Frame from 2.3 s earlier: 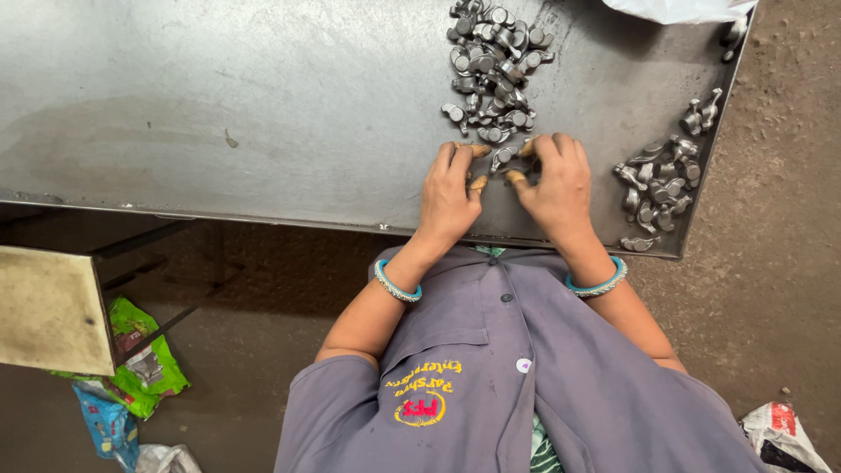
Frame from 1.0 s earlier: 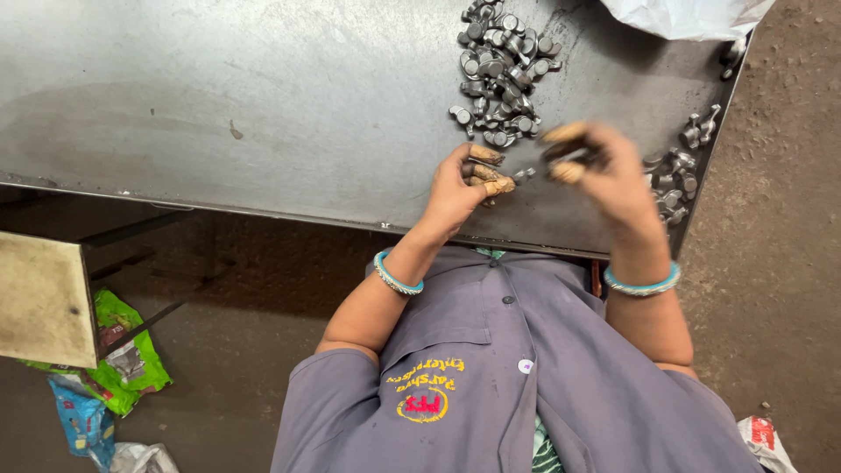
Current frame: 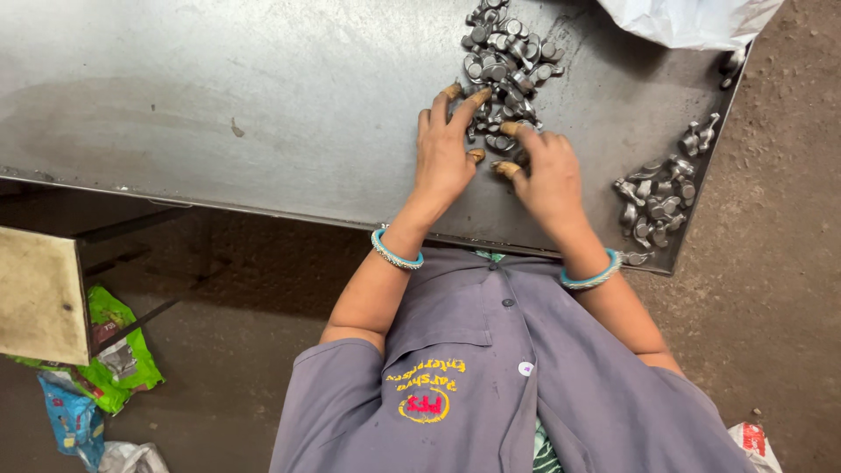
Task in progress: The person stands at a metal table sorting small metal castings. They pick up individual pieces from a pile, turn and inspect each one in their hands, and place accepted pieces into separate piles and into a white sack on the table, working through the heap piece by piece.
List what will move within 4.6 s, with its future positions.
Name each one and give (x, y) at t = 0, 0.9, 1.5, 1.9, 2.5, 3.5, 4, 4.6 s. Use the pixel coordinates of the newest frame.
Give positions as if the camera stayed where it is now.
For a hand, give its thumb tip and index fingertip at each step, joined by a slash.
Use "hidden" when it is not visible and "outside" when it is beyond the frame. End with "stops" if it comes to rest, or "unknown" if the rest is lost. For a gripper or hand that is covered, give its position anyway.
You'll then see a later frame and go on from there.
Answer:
small metal casting: (505, 143) (531, 194) hidden hidden hidden hidden hidden hidden
small metal casting: hidden hidden (536, 140) (538, 172) (554, 175) hidden hidden hidden
small metal casting: hidden hidden hidden hidden hidden (540, 111) (557, 171) (562, 164)
left hand: (475, 152)/(483, 93) (487, 180)/(495, 137) (486, 177)/(494, 134) (477, 172)/(490, 135) (475, 169)/(490, 136) (479, 173)/(491, 139) (490, 179)/(496, 138) (488, 178)/(497, 141)
right hand: (499, 169)/(507, 132) (546, 194)/(545, 163) (540, 152)/(537, 133) (538, 191)/(551, 167) (567, 178)/(567, 156) (538, 125)/(551, 97) (564, 184)/(578, 157) (565, 149)/(572, 145)

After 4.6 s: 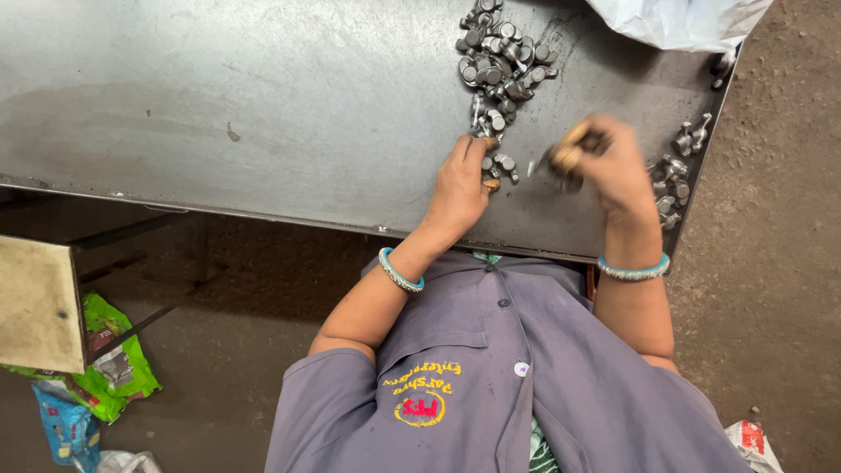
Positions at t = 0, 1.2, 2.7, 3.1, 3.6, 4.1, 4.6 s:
heap of small metal castings: (501, 63) (501, 63) (506, 64) (523, 88) (518, 116) stops
small metal casting: hidden hidden (531, 103) (551, 170) (574, 168) (648, 15) hidden
left hand: (483, 179)/(491, 142) (512, 190)/(512, 148) (485, 91)/outside (494, 133)/(507, 39) (502, 201)/(493, 160) (502, 209)/(497, 170) (496, 215)/(489, 177)
right hand: (560, 149)/(567, 144) (573, 178)/(589, 151) (521, 113)/(535, 92) (536, 175)/(548, 162) (587, 162)/(578, 144) (614, 73)/(623, 54) (557, 114)/(560, 92)

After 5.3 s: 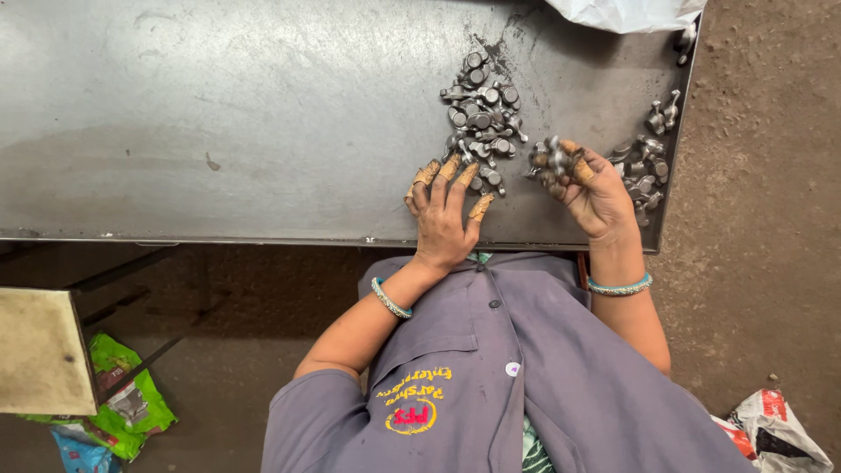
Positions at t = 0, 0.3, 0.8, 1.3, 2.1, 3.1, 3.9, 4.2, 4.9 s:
small metal casting: (555, 158) (541, 191) hidden hidden hidden hidden hidden hidden hidden
small metal casting: hidden (538, 157) (531, 176) (546, 178) hidden hidden hidden hidden hidden
small metal casting: hidden hidden hidden (520, 126) (524, 111) (511, 185) hidden hidden hidden
small metal casting: hidden hidden hidden hidden hidden hidden (500, 153) (513, 170) hidden
left hand: (478, 211)/(467, 176) (476, 211)/(467, 175) (471, 217)/(460, 185) (471, 215)/(460, 184) (476, 213)/(469, 177) (477, 184)/(485, 165) (489, 183)/(477, 153) (490, 183)/(489, 167) (465, 185)/(463, 163)
right hand: (572, 160)/(556, 144) (542, 193)/(537, 176) (538, 187)/(533, 165) (558, 174)/(546, 160) (548, 134)/(534, 95) (525, 182)/(522, 169) (521, 152)/(519, 132) (539, 172)/(530, 154) (515, 165)/(526, 133)

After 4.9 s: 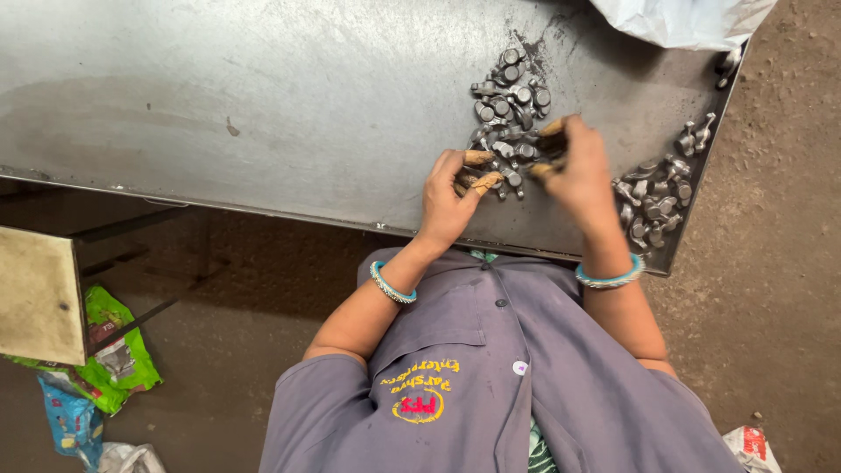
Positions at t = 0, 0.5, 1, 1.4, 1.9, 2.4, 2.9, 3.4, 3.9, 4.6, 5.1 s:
small metal casting: (545, 147) (536, 166) (586, 88) hidden hidden hidden hidden hidden hidden hidden hidden
small metal casting: hidden hidden hidden (526, 140) (545, 155) hidden hidden hidden hidden hidden hidden
small metal casting: hidden hidden hidden hidden hidden (524, 129) (574, 154) (617, 29) hidden hidden hidden
small metal casting: hidden hidden hidden hidden hidden hidden (543, 97) (543, 97) (553, 112) (546, 148) hidden
left hand: (481, 181)/(482, 158) (482, 180)/(482, 155) (480, 181)/(481, 155) (488, 180)/(481, 155) (502, 180)/(492, 149) (488, 187)/(471, 138) (486, 173)/(471, 132) (494, 181)/(473, 131) (495, 186)/(485, 141) (489, 177)/(481, 140) (489, 172)/(473, 137)
right hand: (535, 168)/(552, 135) (547, 171)/(556, 149) (597, 130)/(610, 98) (533, 147)/(533, 130) (549, 149)/(553, 143) (524, 145)/(526, 123) (584, 160)/(575, 140) (578, 107)/(606, 65) (564, 122)/(576, 91) (558, 165)/(565, 133) (552, 175)/(551, 149)

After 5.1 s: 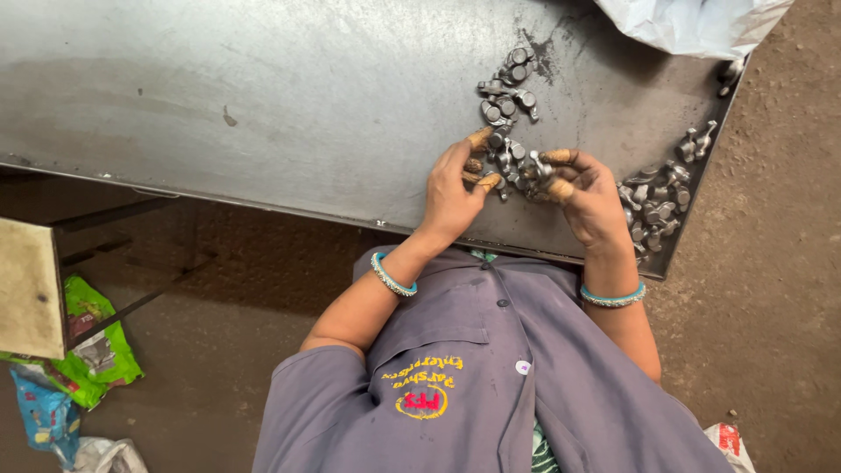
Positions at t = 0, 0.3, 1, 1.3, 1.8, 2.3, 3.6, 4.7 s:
small metal casting: hidden hidden (518, 152) (521, 148) (550, 158) hidden hidden hidden
left hand: (489, 175)/(475, 141) (483, 181)/(473, 143) (486, 186)/(476, 147) (491, 198)/(476, 144) (504, 195)/(490, 144) (529, 193)/(531, 164) (503, 189)/(508, 175) (501, 171)/(494, 140)
right hand: (550, 181)/(549, 156) (539, 184)/(562, 156) (592, 114)/(613, 93) (532, 157)/(532, 132) (555, 169)/(564, 147) (560, 185)/(563, 163) (540, 198)/(545, 175) (566, 153)/(578, 136)

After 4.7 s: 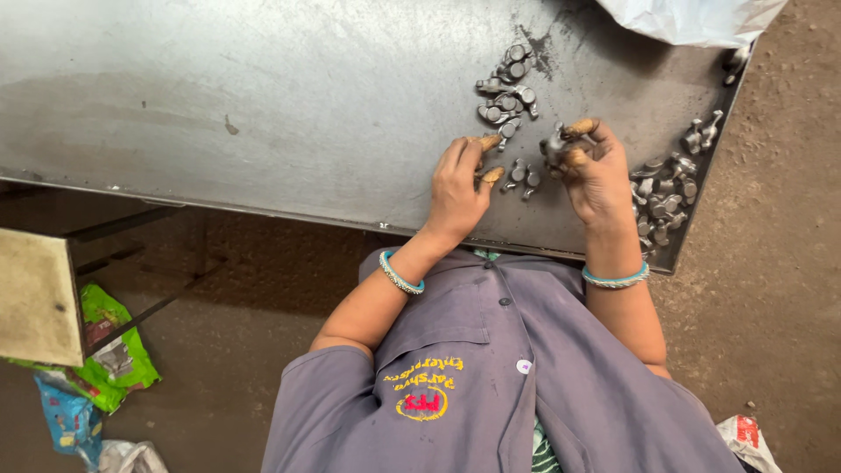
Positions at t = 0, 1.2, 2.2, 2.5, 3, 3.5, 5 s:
small metal casting: hidden (525, 171) (528, 206) (563, 160) hidden hidden hidden
small metal casting: hidden hidden (528, 180) (528, 180) (535, 194) (581, 175) hidden
left hand: (499, 170)/(491, 141) (512, 179)/(505, 169) (498, 181)/(493, 168) (504, 202)/(499, 166) (497, 201)/(501, 172) (491, 191)/(497, 182) (501, 180)/(511, 185)
right hand: (564, 151)/(575, 133) (544, 169)/(533, 152) (539, 208)/(541, 204) (553, 170)/(569, 132) (535, 213)/(545, 177) (599, 179)/(585, 171) (548, 170)/(541, 172)

